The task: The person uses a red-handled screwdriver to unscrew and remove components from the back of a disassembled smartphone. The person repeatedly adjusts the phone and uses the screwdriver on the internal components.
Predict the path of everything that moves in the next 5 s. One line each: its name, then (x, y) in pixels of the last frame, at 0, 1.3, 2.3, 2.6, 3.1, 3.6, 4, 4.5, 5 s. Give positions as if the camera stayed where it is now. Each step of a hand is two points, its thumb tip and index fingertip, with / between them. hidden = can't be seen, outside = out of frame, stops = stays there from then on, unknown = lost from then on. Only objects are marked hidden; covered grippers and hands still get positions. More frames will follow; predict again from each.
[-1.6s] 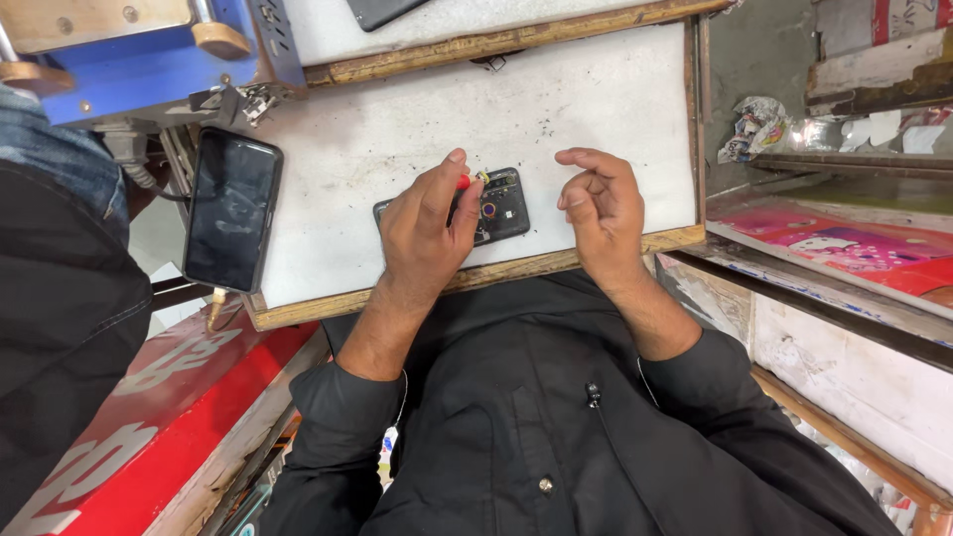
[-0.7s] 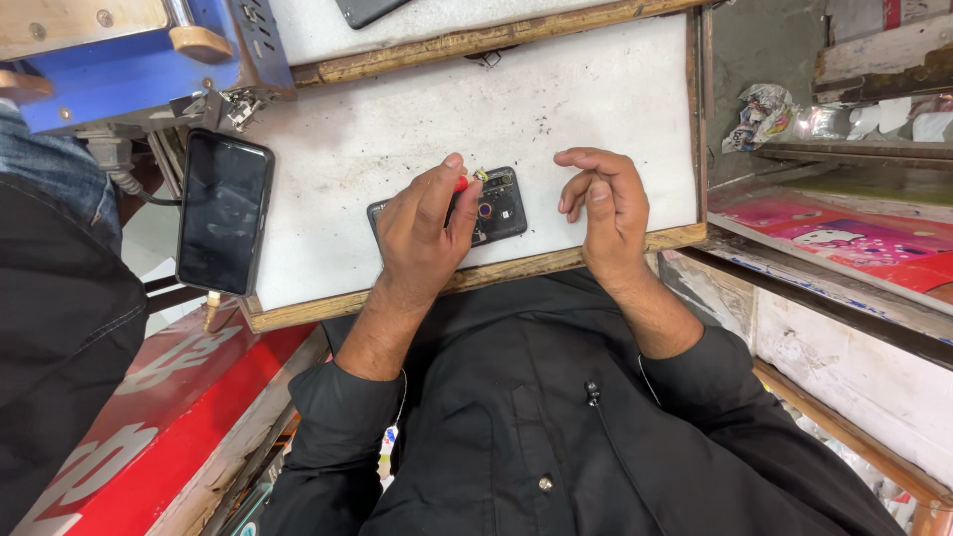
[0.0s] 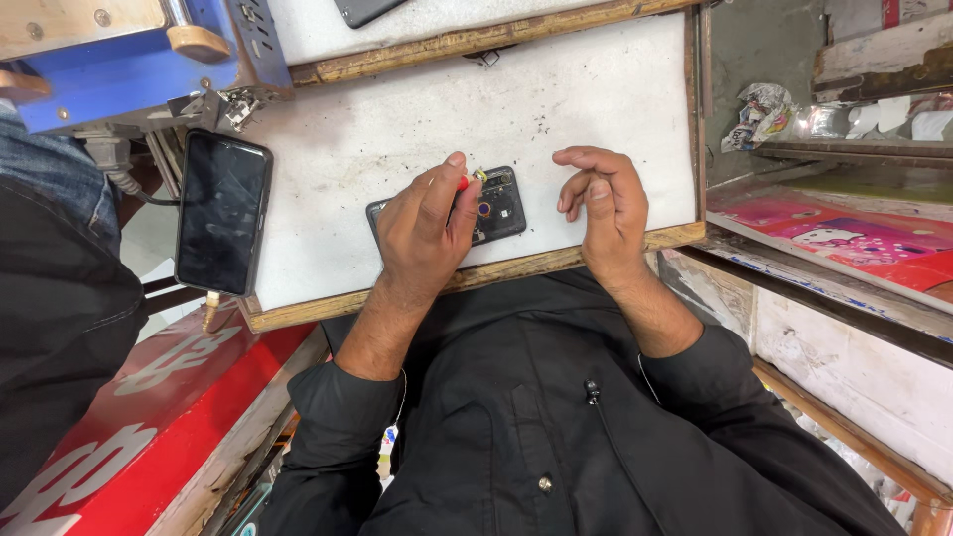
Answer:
red-handled screwdriver: (465, 182) (472, 208) (471, 201) (477, 197) hidden hidden hidden (470, 187) hidden
left hand: (479, 184)/(454, 155) (492, 211)/(447, 179) (493, 201)/(460, 178) (496, 199)/(468, 172) (500, 207)/(503, 178) (499, 212)/(534, 185) (500, 203)/(523, 163) (487, 183)/(473, 147) (490, 222)/(526, 197)
right hand: (599, 183)/(578, 163) (521, 211)/(523, 199) (537, 198)/(545, 154) (577, 176)/(566, 149) (581, 175)/(567, 153) (557, 159)/(553, 146) (528, 151)/(523, 142) (551, 182)/(565, 192) (551, 191)/(553, 184)

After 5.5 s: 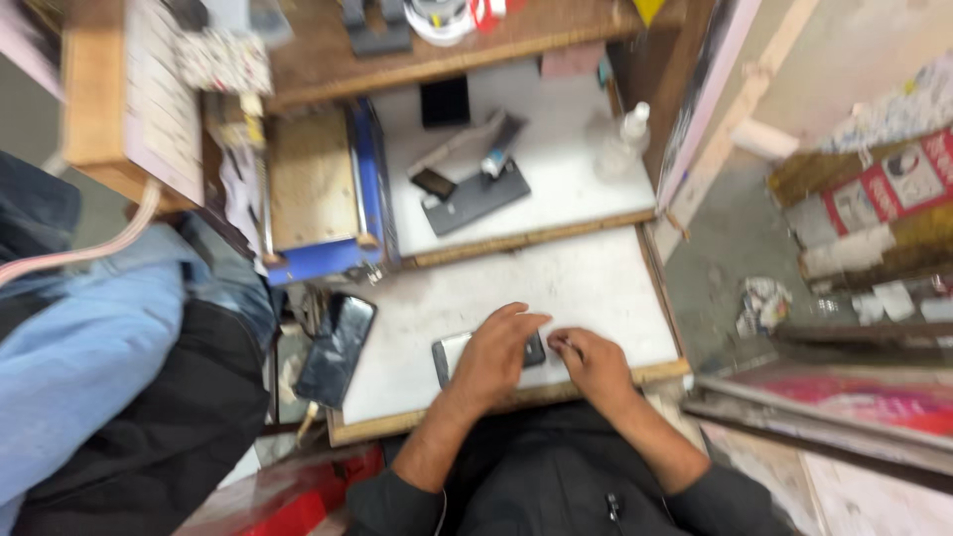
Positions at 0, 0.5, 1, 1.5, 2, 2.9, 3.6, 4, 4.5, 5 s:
red-handled screwdriver: hidden hidden hidden hidden hidden (523, 320) (493, 293) (497, 293) (500, 296) (502, 299)
left hand: (523, 339)/(544, 318) (523, 328)/(549, 308) (527, 328)/(552, 306) (523, 330)/(545, 306) (528, 329)/(539, 303) (539, 324)/(516, 297) (508, 294)/(481, 271) (515, 296)/(490, 272) (517, 298)/(496, 275) (518, 301)/(498, 279)
right hand: (558, 344)/(555, 337) (542, 341)/(550, 333) (543, 337)/(547, 327) (540, 338)/(547, 329) (544, 336)/(548, 327) (545, 338)/(551, 328) (548, 326)/(556, 308) stops

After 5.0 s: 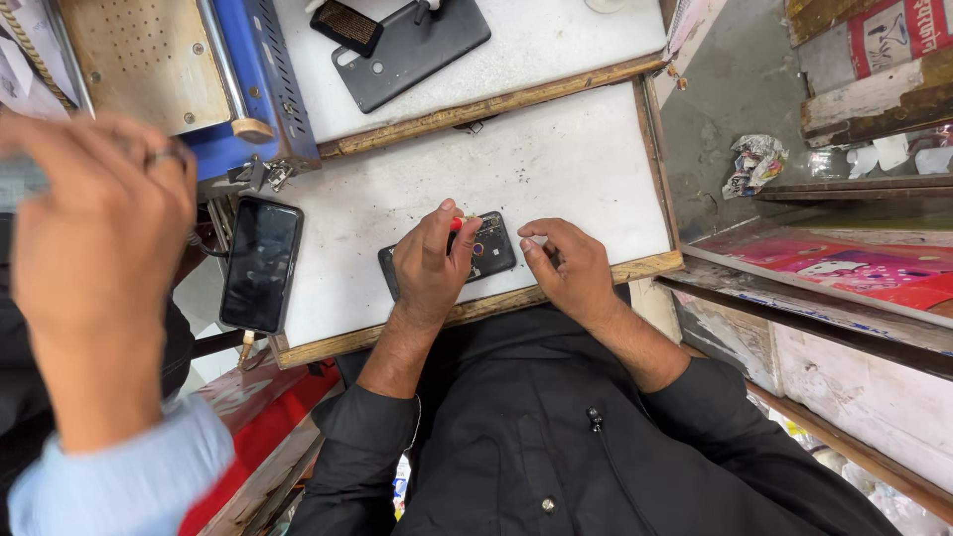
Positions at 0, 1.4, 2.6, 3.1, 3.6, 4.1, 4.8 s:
red-handled screwdriver: (457, 225) hidden hidden hidden hidden hidden (479, 230)
left hand: (480, 221)/(446, 203) (474, 225)/(491, 196) (471, 248)/(473, 222) (470, 242)/(476, 213) (471, 234)/(490, 206) (472, 233)/(492, 206) (500, 234)/(457, 197)
right hand: (526, 244)/(525, 229) (514, 236)/(512, 222) (510, 192)/(525, 194) (542, 209)/(542, 212) (535, 224)/(531, 218) (521, 233)/(532, 227) (521, 244)/(529, 235)

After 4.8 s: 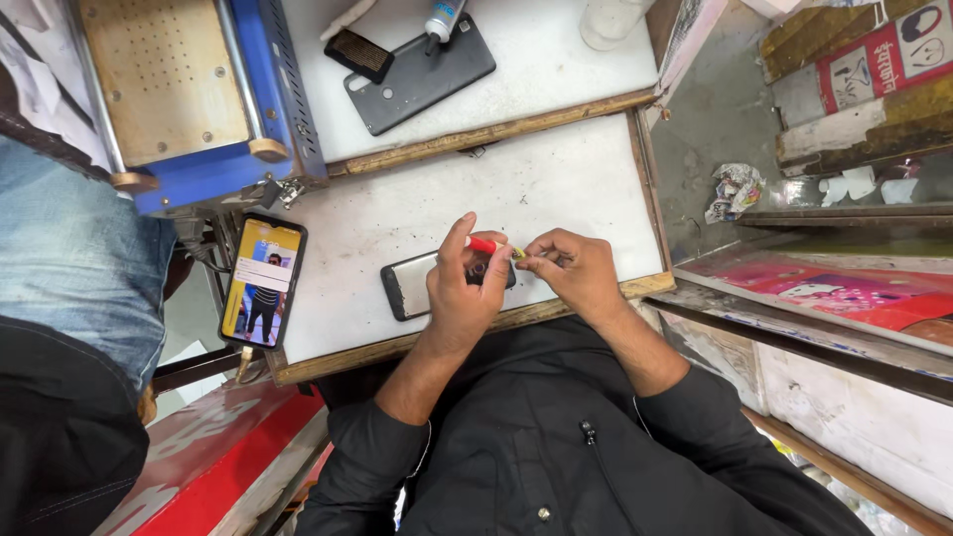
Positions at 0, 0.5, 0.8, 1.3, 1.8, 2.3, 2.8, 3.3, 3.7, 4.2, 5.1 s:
red-handled screwdriver: (488, 246) (496, 249) (517, 260) (395, 247) (372, 263) (411, 259) (490, 267) (498, 269) (432, 286) (447, 290) hidden
left hand: (507, 250)/(469, 214) (514, 252)/(479, 222) (538, 258)/(510, 239) (413, 242)/(351, 228) (391, 258)/(329, 240) (429, 256)/(376, 232) (509, 269)/(470, 238) (521, 271)/(486, 242) (455, 279)/(417, 266) (464, 284)/(436, 268) (472, 295)/(489, 271)
right hand: (523, 261)/(531, 253) (526, 259)/(532, 252) (528, 260)/(535, 251) (522, 261)/(537, 257) (535, 247)/(548, 248) (541, 248)/(546, 225) (520, 282)/(536, 246) (523, 278)/(536, 246) (544, 252)/(550, 217) (556, 244)/(543, 228) (521, 226)/(513, 207)

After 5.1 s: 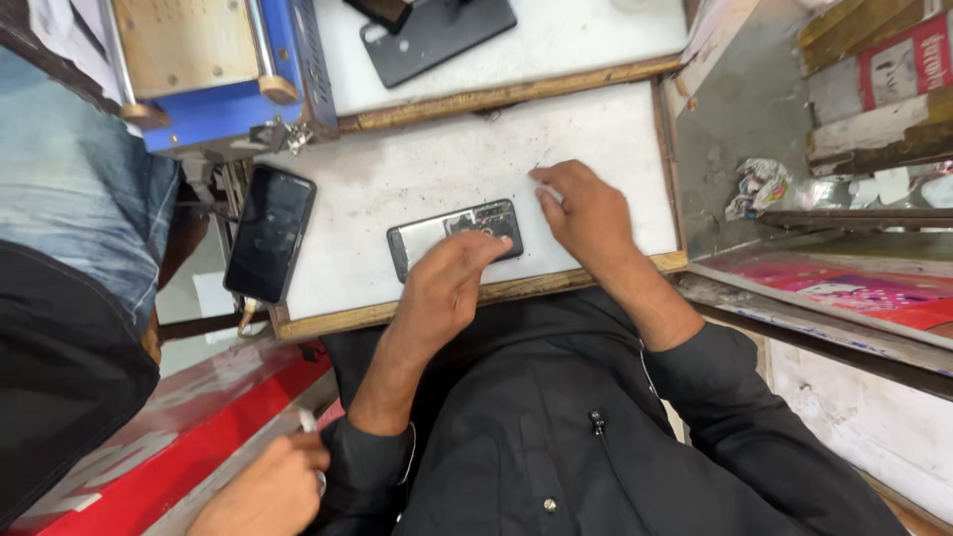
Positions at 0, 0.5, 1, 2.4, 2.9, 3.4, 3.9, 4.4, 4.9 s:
left hand: (485, 260)/(505, 235) (480, 261)/(499, 235) (479, 273)/(495, 248) (495, 263)/(506, 232) (513, 249)/(485, 217) (521, 249)/(497, 224) (520, 247)/(494, 226) (504, 240)/(478, 217) (514, 240)/(497, 218)
right hand: (540, 193)/(532, 173) (533, 182)/(530, 166) (539, 181)/(546, 181) (528, 253)/(533, 243) (529, 257)/(533, 245) (530, 253)/(534, 243) (527, 254)/(534, 231) (578, 217)/(569, 204) (591, 214)/(579, 203)

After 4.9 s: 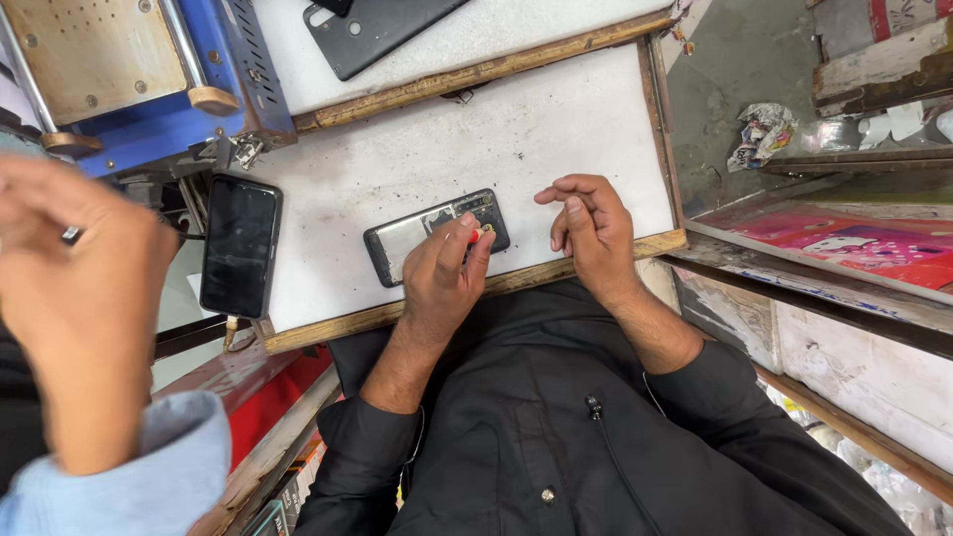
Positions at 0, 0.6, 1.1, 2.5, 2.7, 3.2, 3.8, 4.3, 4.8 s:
left hand: (491, 234)/(467, 216) (489, 239)/(513, 213) (496, 235)/(507, 203) (490, 234)/(519, 209) (491, 234)/(505, 209) (493, 241)/(517, 213) (481, 237)/(431, 208) (496, 232)/(451, 214) (498, 229)/(441, 211)
right hand: (572, 198)/(560, 186) (528, 181)/(526, 161) (524, 165)/(518, 152) (524, 214)/(524, 199) (518, 231)/(518, 218) (509, 233)/(512, 221) (506, 240)/(513, 226) (509, 233)/(518, 222) (512, 233)/(521, 222)

